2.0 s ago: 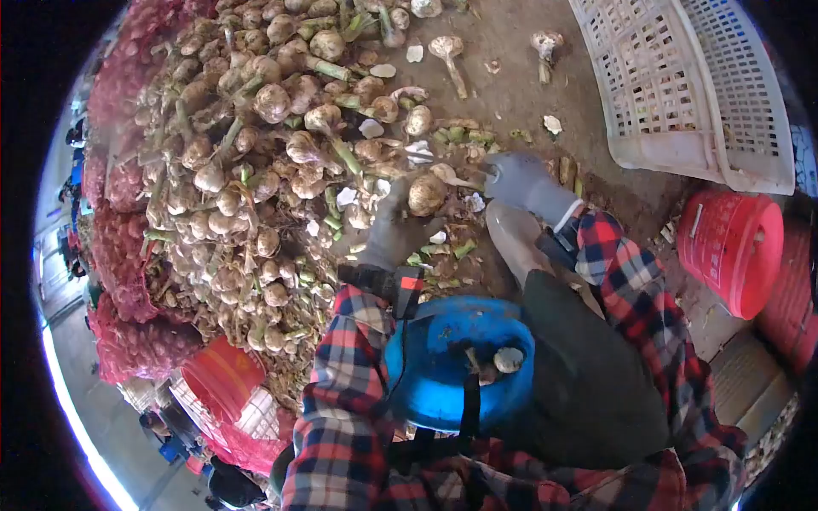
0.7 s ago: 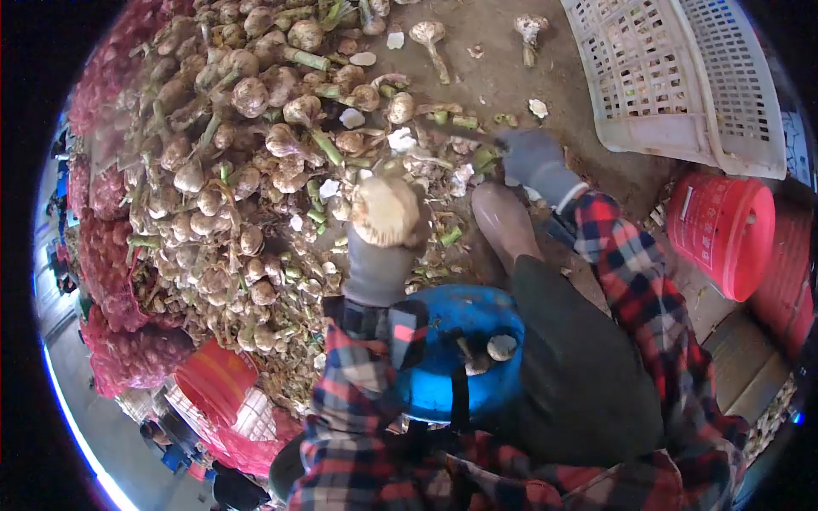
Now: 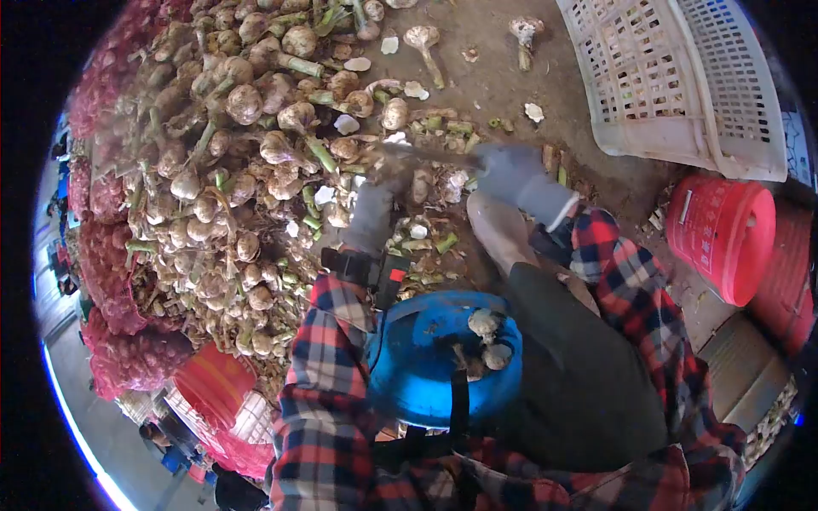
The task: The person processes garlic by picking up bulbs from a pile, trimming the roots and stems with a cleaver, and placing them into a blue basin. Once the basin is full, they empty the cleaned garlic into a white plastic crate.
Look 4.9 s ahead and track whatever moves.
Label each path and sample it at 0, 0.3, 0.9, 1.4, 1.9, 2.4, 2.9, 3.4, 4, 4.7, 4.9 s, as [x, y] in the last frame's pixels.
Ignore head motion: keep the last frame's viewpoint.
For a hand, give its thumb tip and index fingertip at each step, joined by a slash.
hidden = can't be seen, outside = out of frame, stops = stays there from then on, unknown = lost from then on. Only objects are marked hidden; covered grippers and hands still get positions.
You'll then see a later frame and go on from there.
metal cleaver: [428, 155] [475, 147] [398, 214] [487, 134] [495, 127] [485, 143] [382, 218] [451, 136] [404, 162] [365, 235] [362, 227]
garlic bulb: [390, 176] [397, 202] [384, 224] [372, 245] [486, 324] [486, 324] [486, 324] hidden hidden hidden hidden
garlic bulb: [395, 114] [395, 114] [395, 114] [395, 114] [405, 111] [381, 191] [384, 186] [450, 267] [482, 332] stops
garlic bulb: [345, 148] [345, 148] [345, 148] [345, 148] [345, 148] [345, 148] [345, 148] [345, 148] [319, 181] [361, 200] [370, 197]
left hand: [408, 182]/[416, 170] [401, 191]/[406, 182] [431, 212]/[424, 204] [425, 236]/[430, 218] [405, 134]/[399, 107] [400, 188]/[398, 173] [420, 213]/[412, 194] [441, 264]/[437, 237] [335, 185]/[324, 173] [388, 218]/[374, 207] [398, 221]/[383, 196]
right hand: [482, 173]/[472, 160] [509, 176]/[507, 163] [458, 209]/[451, 194] [523, 159]/[527, 152] [525, 167]/[529, 159] [511, 166]/[509, 154] [444, 212]/[439, 197] [503, 165]/[506, 154] [457, 180]/[457, 166] [429, 216]/[421, 202] [421, 219]/[414, 204]

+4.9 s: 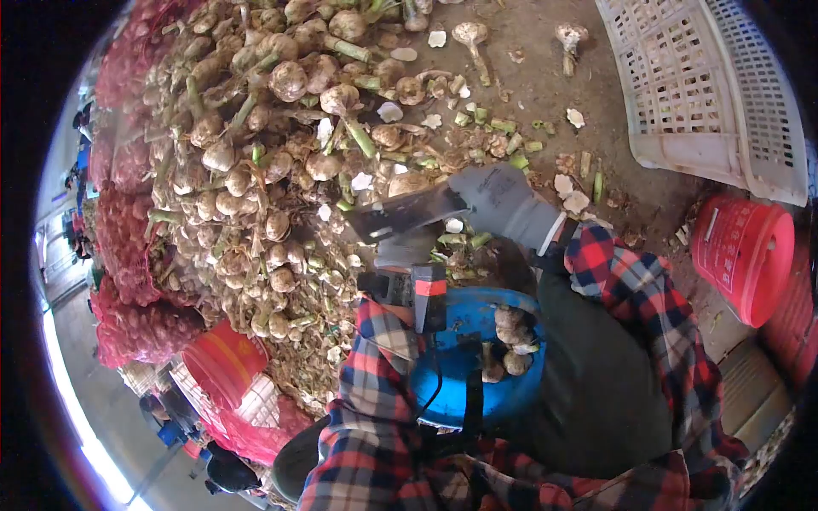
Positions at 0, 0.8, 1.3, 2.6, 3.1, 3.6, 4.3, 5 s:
metal cleaver: [404, 213] [484, 150] [478, 150] [399, 226] [499, 133] [484, 141] [389, 211] [408, 219]
garlic bulb: [409, 187] [475, 333] stops
garlic bulb with green stalk: [340, 100] [340, 100] [333, 174] [403, 191] [446, 301] [477, 374] stops
garlic bulb: hidden hidden hidden [349, 144] [349, 144] [347, 140] [388, 192] [406, 205]
left hand: [437, 213]/[423, 186] [337, 178]/[315, 153] [357, 167]/[312, 177] [438, 209]/[422, 187] [431, 264]/[445, 238] [339, 165]/[348, 165] [413, 216]/[412, 205] [435, 234]/[426, 217]
right hand: [465, 211]/[459, 196] [521, 178]/[525, 160] [515, 184]/[523, 161] [466, 217]/[460, 202] [534, 167]/[539, 156] [514, 176]/[524, 160] [455, 210]/[452, 199] [472, 212]/[464, 196]

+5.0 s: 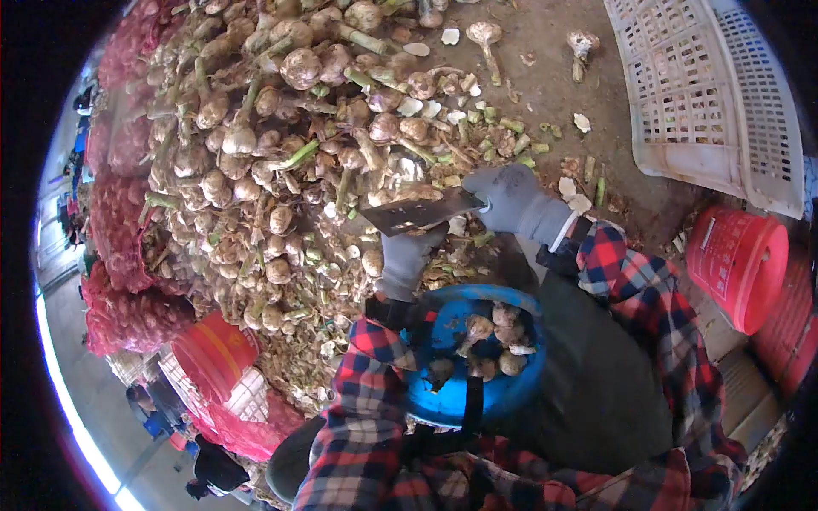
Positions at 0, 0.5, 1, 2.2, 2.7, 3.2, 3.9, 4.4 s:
metal cleaver: [415, 212] [487, 89] [498, 127] [387, 197] [526, 95] [447, 157] [511, 138] [510, 147]
garlic bulb: [415, 198] [470, 180] [494, 344] [492, 347] [492, 347] [492, 347] hidden hidden
garlic bulb: hidden hidden hidden [401, 169] [453, 191] [460, 221] [479, 324] [479, 324]
garlic bulb: [385, 128] [385, 128] [385, 128] [385, 128] [385, 128] [385, 128] [387, 139] [425, 191]
left hand: [442, 228]/[434, 212] [429, 186]/[406, 159] [458, 266]/[462, 253] [425, 205]/[420, 189] [459, 216]/[435, 167] [459, 209]/[462, 194] [393, 162]/[382, 142] [410, 181]/[429, 176]
right hand: [480, 208]/[473, 192] [480, 149]/[466, 154] [538, 164]/[540, 151] [454, 197]/[452, 182] [521, 147]/[516, 147] [499, 173]/[497, 159] [540, 173]/[545, 156] [546, 174]/[542, 160]

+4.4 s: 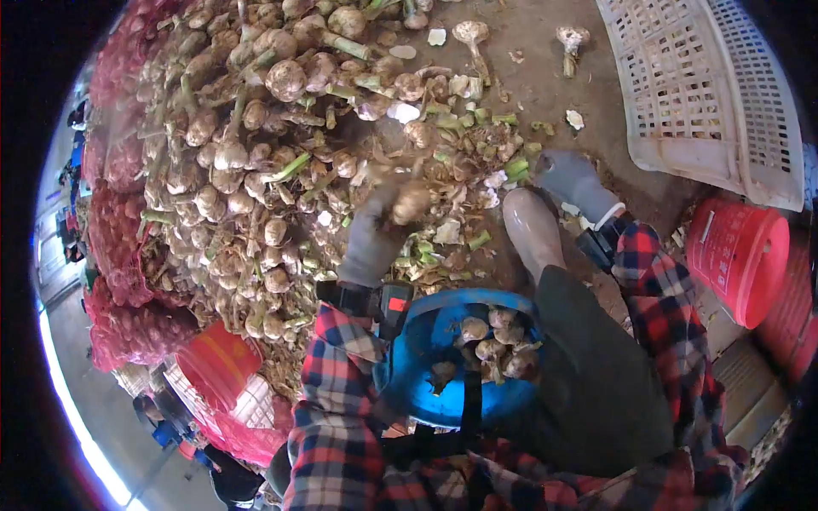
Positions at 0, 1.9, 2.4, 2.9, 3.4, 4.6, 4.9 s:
metal cleaver: [501, 148] [461, 153] [445, 164] [379, 214] [464, 146] [448, 145] [412, 186]
garlic bulb: [412, 202] [452, 324] [463, 331] [463, 331] [463, 331] hidden hidden
garlic bulb: [363, 275] [363, 275] [372, 262] [377, 218] [386, 230] [485, 347] [485, 347]
small garlic bulb: hidden [341, 168] [341, 168] [341, 168] [341, 168] [342, 166] [365, 185]
left hand: [398, 191]/[417, 184] [458, 299]/[468, 281] [373, 280]/[357, 259] [393, 222]/[388, 209] [412, 227]/[395, 210] [354, 185]/[329, 167] [396, 197]/[384, 185]
right hand: [538, 174]/[535, 160] [504, 177]/[512, 165] [487, 190]/[487, 175] [442, 213]/[440, 198] [494, 176]/[498, 160] [492, 184]/[501, 171] [477, 192]/[473, 184]

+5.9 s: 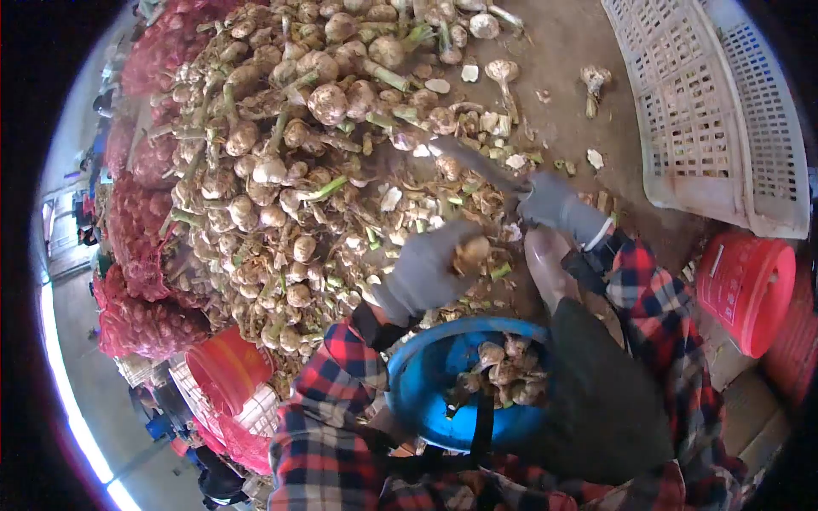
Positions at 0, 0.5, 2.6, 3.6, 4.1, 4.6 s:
metal cleaver: [473, 161] [504, 164] [443, 240] [495, 167] [450, 190] [447, 201]
small garlic bulb: [470, 253] [508, 291] stops
garlic bulb: hidden hidden [455, 256] [499, 352] hidden hidden
garlic bulb: hidden hidden [386, 184] [380, 160] [429, 196] [440, 218]
left hand: [476, 267]/[482, 224] [368, 138]/[360, 97] [458, 238]/[460, 226] [405, 177]/[387, 166] [452, 216]/[449, 211] [461, 235]/[452, 220]
right hand: [519, 211]/[523, 197] [531, 213]/[534, 208] [499, 236]/[494, 221] [521, 213]/[530, 208] [493, 221]/[494, 208] [501, 215]/[499, 205]

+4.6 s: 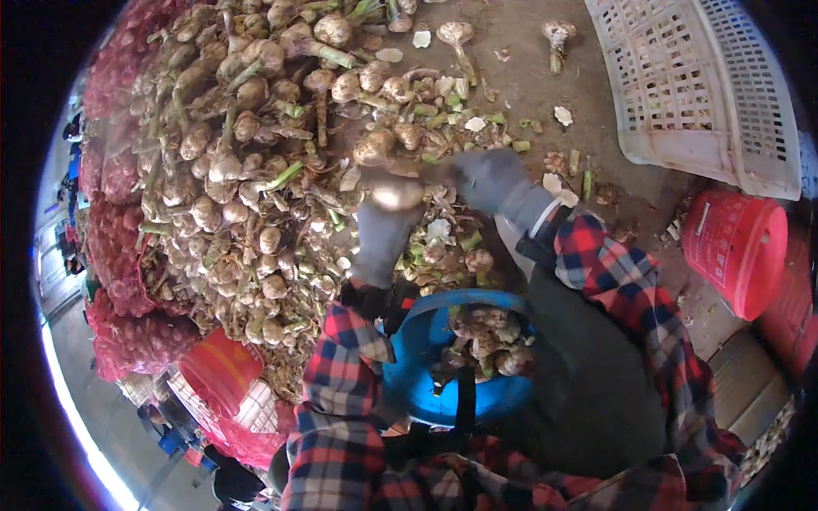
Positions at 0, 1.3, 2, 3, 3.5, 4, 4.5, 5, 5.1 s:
metal cleaver: [403, 172] [481, 141] [448, 148] [506, 110] [435, 144] [477, 126] [462, 141] [441, 173] [411, 210]
garlic bulb: [396, 192] [495, 319] [495, 319] hidden hidden hidden hidden hidden hidden
large garlic bulb: [373, 147] [393, 144] [386, 198] [374, 230] [384, 207] [437, 328] [439, 355] stops
garlic bulb: [408, 134] [408, 134] [408, 134] [408, 134] [408, 134] [408, 134] [392, 153] [396, 189] [397, 188]
left hand: [419, 207]/[409, 192] [380, 163]/[382, 136] [367, 192]/[385, 176] [411, 225]/[414, 205] [422, 215]/[413, 197] [437, 289]/[449, 267] [412, 158]/[409, 152] [415, 188]/[415, 181] [419, 203]/[417, 185]
right hand: [461, 182]/[459, 172] [512, 169]/[520, 159] [503, 174]/[513, 169] [527, 149]/[526, 138] [482, 170]/[477, 158] [515, 160]/[520, 152] [504, 169]/[507, 160] [500, 189]/[498, 175] [474, 206]/[469, 190]

